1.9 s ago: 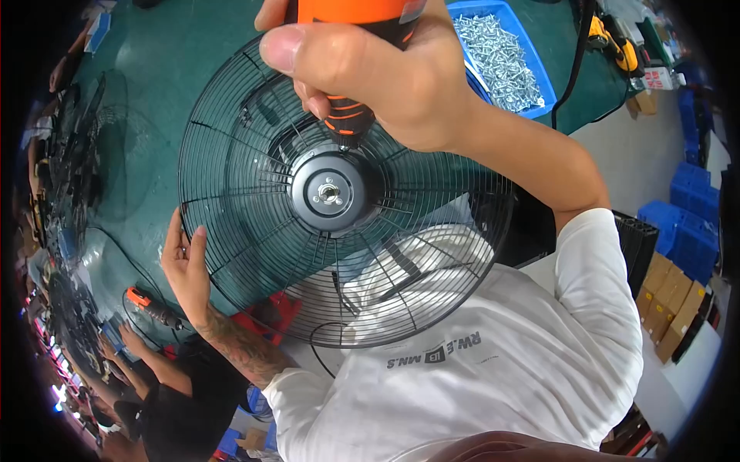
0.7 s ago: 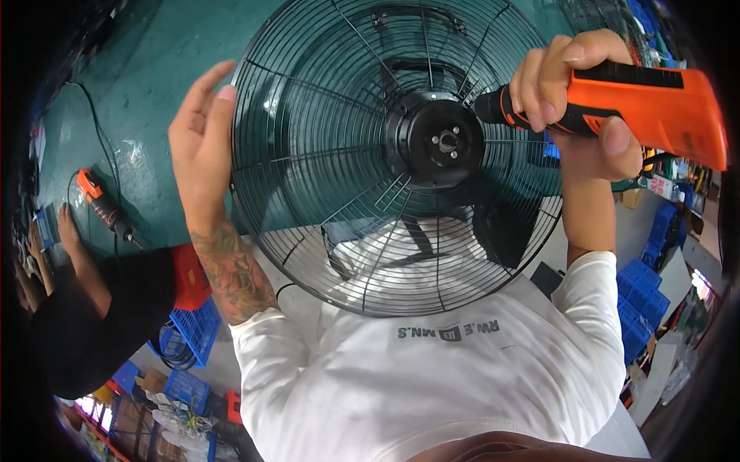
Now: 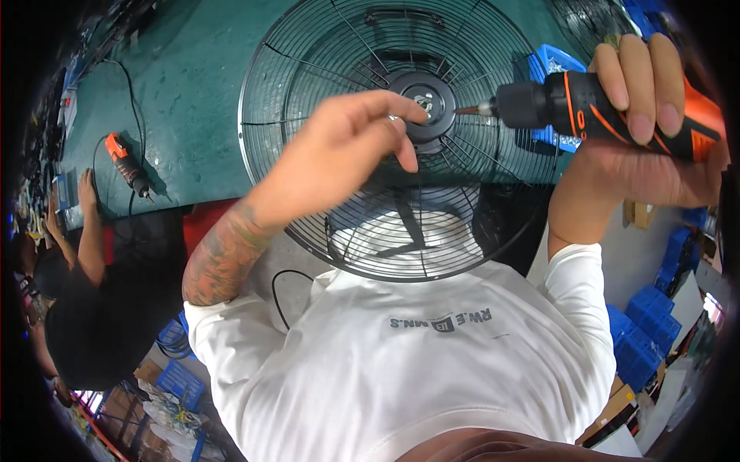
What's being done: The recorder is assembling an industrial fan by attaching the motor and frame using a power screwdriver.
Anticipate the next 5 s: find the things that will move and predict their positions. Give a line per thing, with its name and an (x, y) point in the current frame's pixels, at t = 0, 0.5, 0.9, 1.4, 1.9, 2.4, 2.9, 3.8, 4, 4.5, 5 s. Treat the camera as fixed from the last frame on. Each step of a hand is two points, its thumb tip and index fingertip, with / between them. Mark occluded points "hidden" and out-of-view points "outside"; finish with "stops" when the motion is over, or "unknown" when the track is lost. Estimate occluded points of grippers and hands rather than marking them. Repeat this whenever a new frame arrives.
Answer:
orange and black power screwdriver: (607, 110) (595, 164) (567, 117) outside outside outside outside (642, 216) (629, 203) (571, 179) (460, 72)
small silver screw: (393, 119) (425, 164) (416, 130) (397, 72) (386, 76) stops
small silver screw: hidden hidden hidden hidden hidden hidden (202, 122) (431, 153) (427, 154) (402, 159) (391, 135)
left hand: (394, 117)/(413, 116) (436, 180)/(431, 162) (334, 123)/(302, 83) (255, 109)/(252, 88) (254, 115)/(251, 93) (255, 108)/(255, 89) (175, 120)/(195, 95) (460, 181)/(457, 164) (452, 178)/(451, 160) (401, 171)/(392, 131) (196, 138)/(209, 116)

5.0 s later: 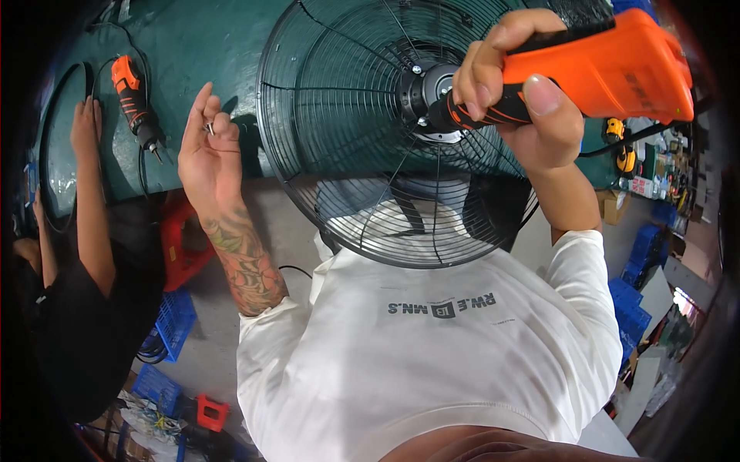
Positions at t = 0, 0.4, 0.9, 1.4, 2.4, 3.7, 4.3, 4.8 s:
orange and black power screwdriver: (555, 81) (533, 82) (524, 96) (621, 211) (597, 211) (590, 140) (571, 145) (629, 90)
small silver screw: (210, 128) (208, 122) (239, 108) (416, 155) (423, 165) (474, 131) (450, 142) (459, 133)
left hand: (193, 110)/(208, 87) (192, 104)/(215, 82) (219, 98)/(248, 71) (429, 177)/(422, 161) (441, 183)/(438, 168) (237, 71)/(247, 45) (259, 67)/(277, 61) (255, 58)/(261, 44)
right hand: (549, 97)/(497, 27) (546, 107)/(491, 53) (546, 180)/(478, 88) (666, 324)/(694, 254) (649, 316)/(671, 248) (619, 176)/(584, 107) (598, 184)/(548, 111) (633, 70)/(602, 31)

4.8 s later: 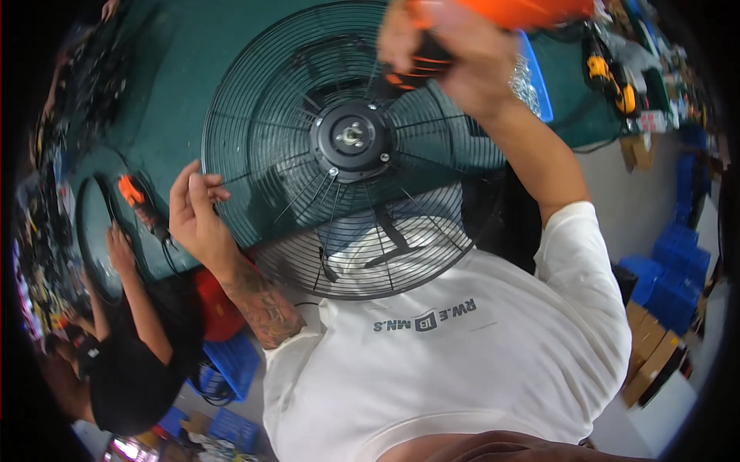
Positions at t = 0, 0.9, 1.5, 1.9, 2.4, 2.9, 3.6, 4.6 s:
orange and black power screwdriver: (462, 29) outside outside outside (365, 18) (379, 3) (612, 114) (570, 109)
black wire fan guard with motor: (351, 142) (345, 148) (340, 150) (339, 151) (341, 159) (345, 147) (351, 151) (354, 140)
left hand: (194, 176)/(197, 160) (189, 180)/(200, 176) (186, 183)/(196, 176) (186, 182)/(197, 176) (190, 187)/(197, 183) (188, 184)/(204, 186) (547, 81)/(550, 78) (257, 223)/(268, 197)
right hand: (426, 6)/outside (345, 42)/(345, 36) (352, 38)/(353, 35) (339, 56)/(345, 45) (326, 64)/(333, 24) (335, 57)/(329, 26) (636, 139)/(616, 110) (577, 98)/(558, 92)

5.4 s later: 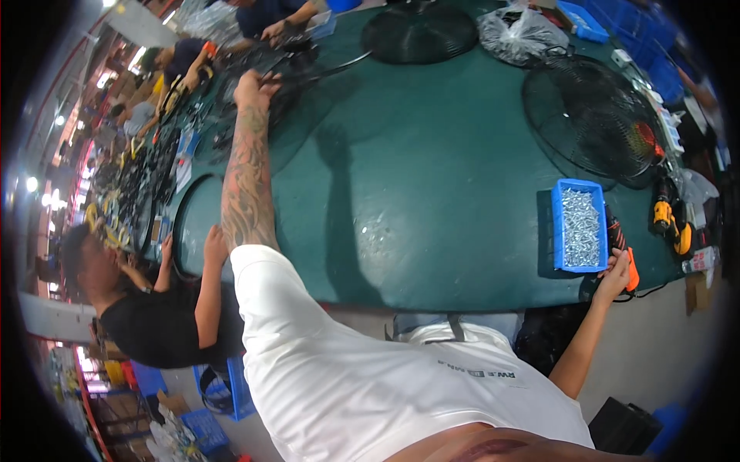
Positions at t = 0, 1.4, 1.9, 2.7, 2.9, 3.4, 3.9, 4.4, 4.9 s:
black wire fan guard with motor: (283, 75) hidden hidden hidden hidden hidden (265, 106) stops
black fan motor with handle: hidden hidden hidden (540, 342) (540, 338) (584, 344) (452, 247) (445, 244) (447, 241)
left hand: (258, 75)/(260, 72) (469, 245)/(481, 214) (510, 300)/(536, 272) (492, 303)/(520, 272) (505, 301)/(532, 273) (533, 313)/(543, 285) (449, 278)/(422, 232) (446, 285)/(422, 236) (446, 288)/(421, 234)
right hand: (626, 253)/(615, 249) (608, 327)/(595, 326) (527, 361)/(519, 359) (532, 333)/(537, 349) (531, 334)/(535, 346) (555, 368)/(580, 335) (455, 299)/(481, 254) (450, 281)/(465, 222) (446, 273)/(467, 222)

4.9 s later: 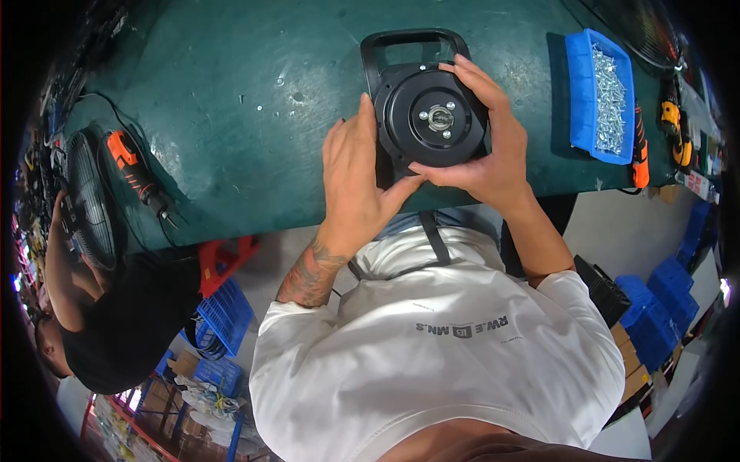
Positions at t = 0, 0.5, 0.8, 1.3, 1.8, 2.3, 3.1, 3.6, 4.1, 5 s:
black fan motor with handle: (430, 113) (436, 110) (434, 113) (431, 116) (419, 132) stops
black wire fan guard: outside outside outside hidden hidden (395, 76) (399, 132) (399, 136) (401, 129) (401, 129)
left hand: (418, 177)/(364, 96) (419, 174)/(363, 101) (419, 175)/(357, 101) (416, 177)/(356, 104) (165, 297)/(150, 131) (225, 245)/(224, 169) (268, 247)/(270, 184) (236, 241)/(230, 189) (519, 88)/(544, 44) (615, 92)/(608, 93)
right hand: (418, 158)/(458, 69) (434, 173)/(453, 73) (664, 61)/(661, 68) unknown

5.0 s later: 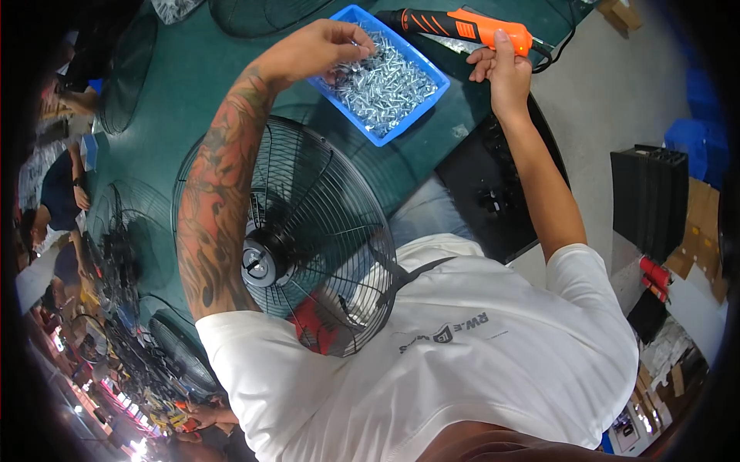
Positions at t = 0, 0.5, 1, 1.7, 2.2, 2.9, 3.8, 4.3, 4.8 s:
orange and black power screwdriver: (460, 28) (460, 28) (466, 29) (525, 16) (490, 75) (298, 335) (282, 319) (218, 321) (190, 215)
handful of silver screws: hidden (334, 51) (338, 49) hidden hidden hidden (303, 288) (297, 280) (202, 320)
left hand: (368, 52)/(372, 57) (367, 39)/(367, 49) (359, 34)/(370, 38) (388, 34)/(393, 36) (354, 231)/(342, 221) (304, 293)/(295, 289) (310, 295)/(297, 294) (308, 287)/(291, 285) (207, 300)/(195, 293)
right hand: (501, 33)/(478, 40) (501, 34)/(480, 37) (504, 33)/(485, 34) outside (645, 52)/outside outside/(248, 416) outside/(169, 386) (202, 412)/(147, 343) (109, 219)/(133, 210)

